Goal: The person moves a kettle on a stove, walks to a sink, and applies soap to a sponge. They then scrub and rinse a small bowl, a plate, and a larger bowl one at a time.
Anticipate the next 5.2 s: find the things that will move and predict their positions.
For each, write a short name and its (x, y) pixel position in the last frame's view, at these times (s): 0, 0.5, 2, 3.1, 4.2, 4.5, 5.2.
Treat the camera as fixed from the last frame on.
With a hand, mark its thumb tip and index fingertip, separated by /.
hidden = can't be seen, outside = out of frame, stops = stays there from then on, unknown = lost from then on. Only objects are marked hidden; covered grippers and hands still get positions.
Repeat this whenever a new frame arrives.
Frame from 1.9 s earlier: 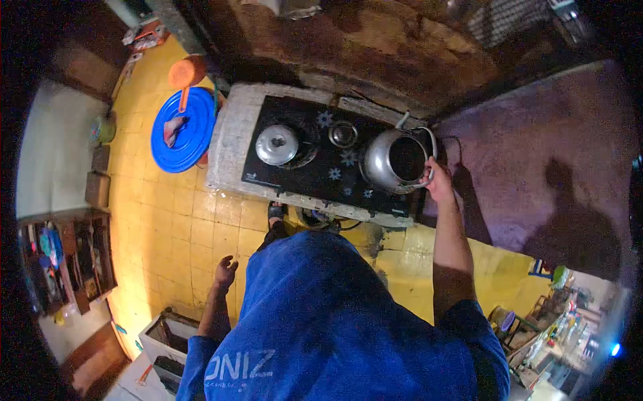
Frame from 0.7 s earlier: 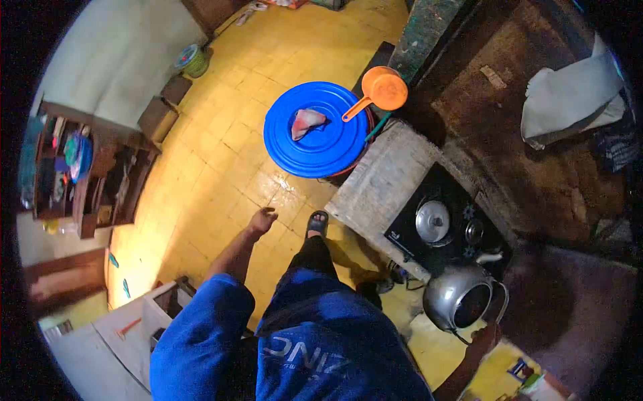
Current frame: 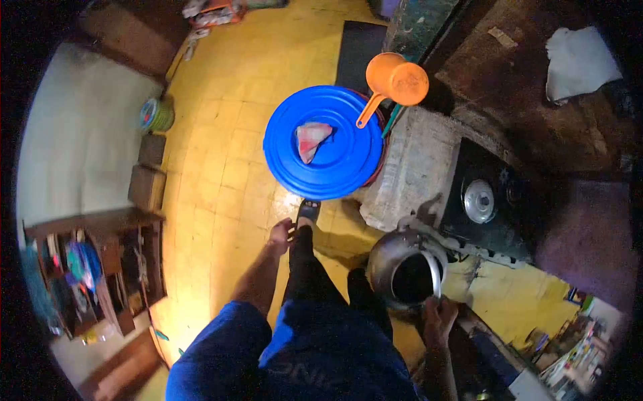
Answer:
metal kettle: (407, 271) (353, 233) (336, 177) (343, 170) (351, 173) (351, 172) (348, 161)
large blue plastic lid with checked cloth: (323, 142) (316, 130) (275, 146) (272, 147) (274, 150) stops
left hand: (288, 217)/(292, 216) (273, 170)/(276, 170) (234, 182)/(236, 181) (230, 178)/(232, 178) (230, 181)/(231, 181) stops
right hand: (432, 296)/(432, 307) (376, 272)/(375, 275) (371, 176)/(368, 188) (377, 150)/(374, 161) (373, 145)/(375, 155) (375, 141)/(376, 151) (377, 153)/(381, 166)

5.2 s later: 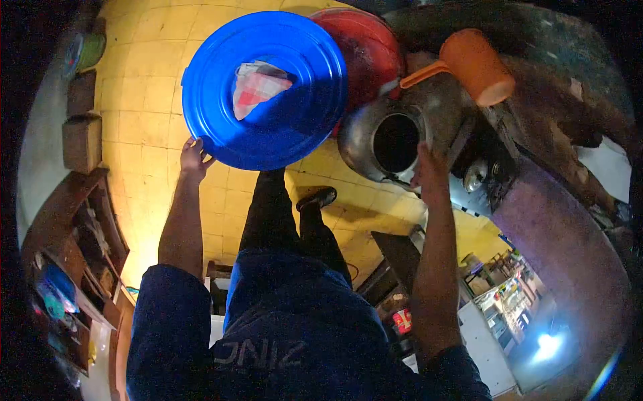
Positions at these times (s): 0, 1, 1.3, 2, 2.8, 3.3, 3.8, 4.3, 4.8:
metal kettle: (383, 140) (416, 233) (421, 264) (440, 294) (514, 237) (516, 210) (510, 201) stops
round metal kettle lid: (475, 175) (475, 175) (475, 175) (475, 175) (475, 175) (475, 175) (475, 175) (467, 180) (527, 227)
large blue plastic lid with checked cloth: (264, 90) (314, 79) (321, 77) stops
left hand: (201, 135)/(202, 132) (285, 152)/(282, 153) (264, 152)/(263, 150) (330, 238)/(330, 231) (409, 239)/(404, 231) (381, 275)/(378, 270) (439, 221)/(435, 212) (466, 181)/(471, 170) (526, 229)/(529, 222)
right hand: (421, 143)/(420, 157) (453, 282)/(451, 287) (448, 298)/(446, 296) (457, 311)/(452, 314) (531, 254)/(529, 254) (535, 223)/(534, 225) (498, 197)/(500, 196) (451, 266)/(449, 265) (452, 252)/(449, 251)

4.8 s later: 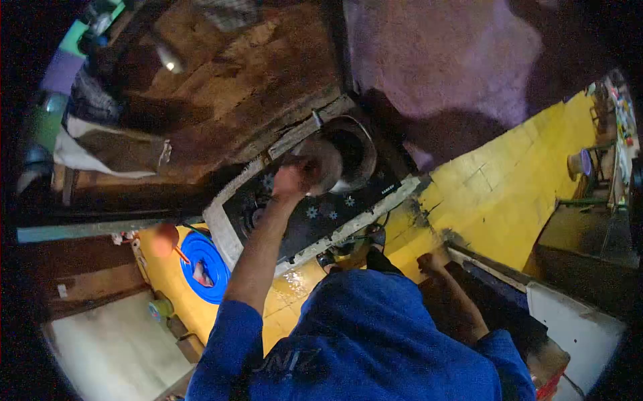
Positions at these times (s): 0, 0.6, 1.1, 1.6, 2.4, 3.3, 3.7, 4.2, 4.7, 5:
metal kettle: (342, 155) (342, 155) (342, 155) (342, 155) (342, 155) (333, 167) stops
round metal kettle lid: (315, 165) (344, 147) (341, 149) (343, 150) (336, 150) stops
left hand: (315, 171)/(311, 159) (343, 152)/(341, 145) (341, 152)/(338, 144) (342, 153)/(341, 143) (343, 180)/(335, 160) (343, 351)/(339, 349) (337, 350)/(333, 348) (343, 346)/(340, 345) (331, 346)/(329, 344) (328, 349)/(328, 347)
right hand: (418, 257)/(419, 258) (419, 259)/(420, 262) (371, 210)/(370, 214) (371, 208)/(369, 212) (387, 175)/(387, 181) (322, 121)/(327, 132) (321, 119)/(326, 130) (330, 119)/(337, 129) (416, 272)/(423, 268) (349, 284)/(354, 278)

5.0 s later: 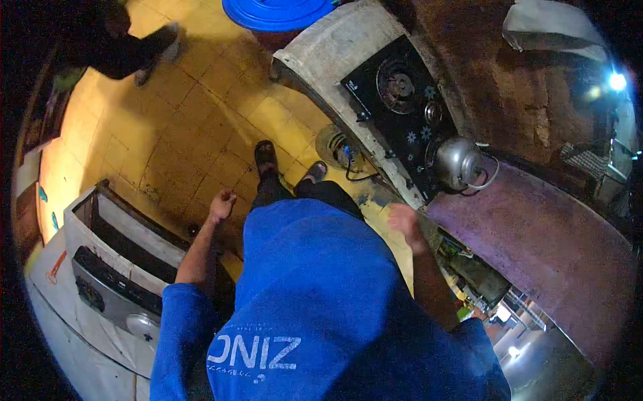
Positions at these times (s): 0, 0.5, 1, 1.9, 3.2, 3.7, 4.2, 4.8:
left hand: (236, 194)/(231, 189) (236, 189)/(230, 185) (214, 146)/(212, 145) (94, 61)/(97, 65) unknown
right hand: (404, 210)/(396, 207) (368, 188)/(367, 191) (357, 96)/(361, 110) (223, 1)/(226, 7) outside outside outside outside

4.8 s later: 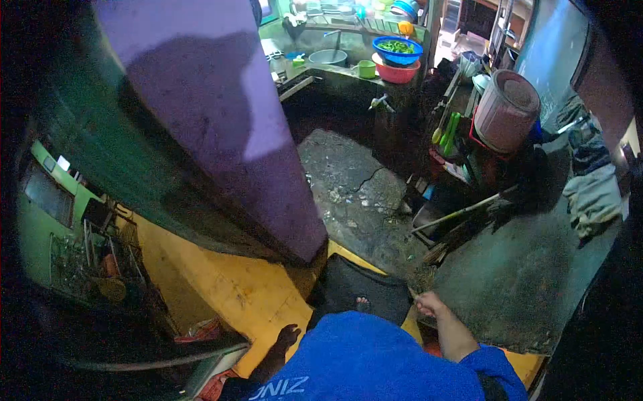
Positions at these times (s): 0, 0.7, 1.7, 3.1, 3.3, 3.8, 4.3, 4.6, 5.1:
green plastic cup: (367, 69) (367, 69) (367, 69) (368, 67) (367, 69) (373, 77) (374, 81) (377, 86) (365, 65)
green dish soap bottle: hidden (298, 65) (298, 65) (298, 65) (298, 65) (298, 65) (299, 61) (298, 66) (304, 45)
left hand: (301, 328)/(297, 322) (292, 265)/(294, 265) (337, 199)/(335, 198) (296, 123)/(295, 125) (286, 89)/(285, 90) (304, 67)/(303, 68) (300, 55)/(298, 52) (300, 60)/(300, 56) (305, 41)/(307, 38)
right hand: (414, 297)/(415, 303) (398, 299)/(399, 304) (419, 181)/(424, 186) (358, 68)/(362, 68) (357, 69)/(360, 71) (364, 67)/(365, 73) (365, 73)/(370, 73) (368, 77)/(373, 77) (354, 57)/(356, 57)

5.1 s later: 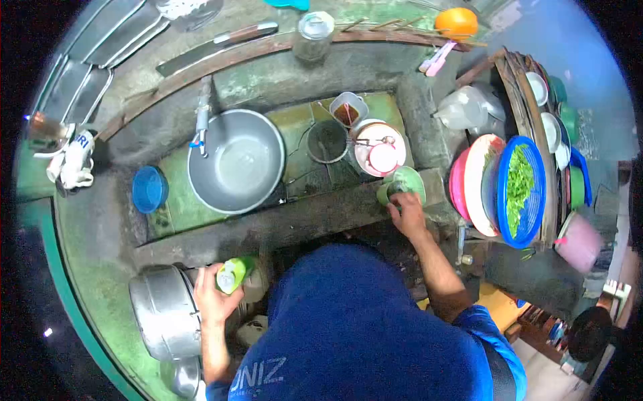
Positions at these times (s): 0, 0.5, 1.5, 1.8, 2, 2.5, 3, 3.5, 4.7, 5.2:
green plastic cup: (404, 187) (403, 188) (401, 189) (401, 189) (401, 189) (401, 189) (402, 188) (305, 168) (232, 160) (229, 160)
green dish soap bottle: (234, 274) (429, 210) (465, 180) (459, 178) (438, 180) (328, 283) (249, 291) (233, 289) hidden hidden
dark green scouring sponge: (398, 189) (398, 189) (398, 189) (398, 189) (398, 189) (398, 189) (397, 192) (300, 176) (229, 170) (221, 168)
left hand: (234, 280)/(220, 265) (411, 225)/(407, 207) (302, 263)/(302, 255) (313, 265)/(311, 257) (336, 267)/(326, 251) (328, 287)/(314, 276) (251, 288)/(234, 287) (198, 216)/(183, 205) (223, 182)/(210, 167) (220, 176)/(210, 168)
right hand: (391, 203)/(394, 196) (456, 224)/(428, 192) (465, 183)/(475, 166) (459, 179)/(471, 165) (450, 176)/(442, 167) (353, 239)/(340, 252) (408, 211)/(412, 196) (321, 192)/(326, 183) (227, 168)/(228, 155) (215, 173)/(227, 165)

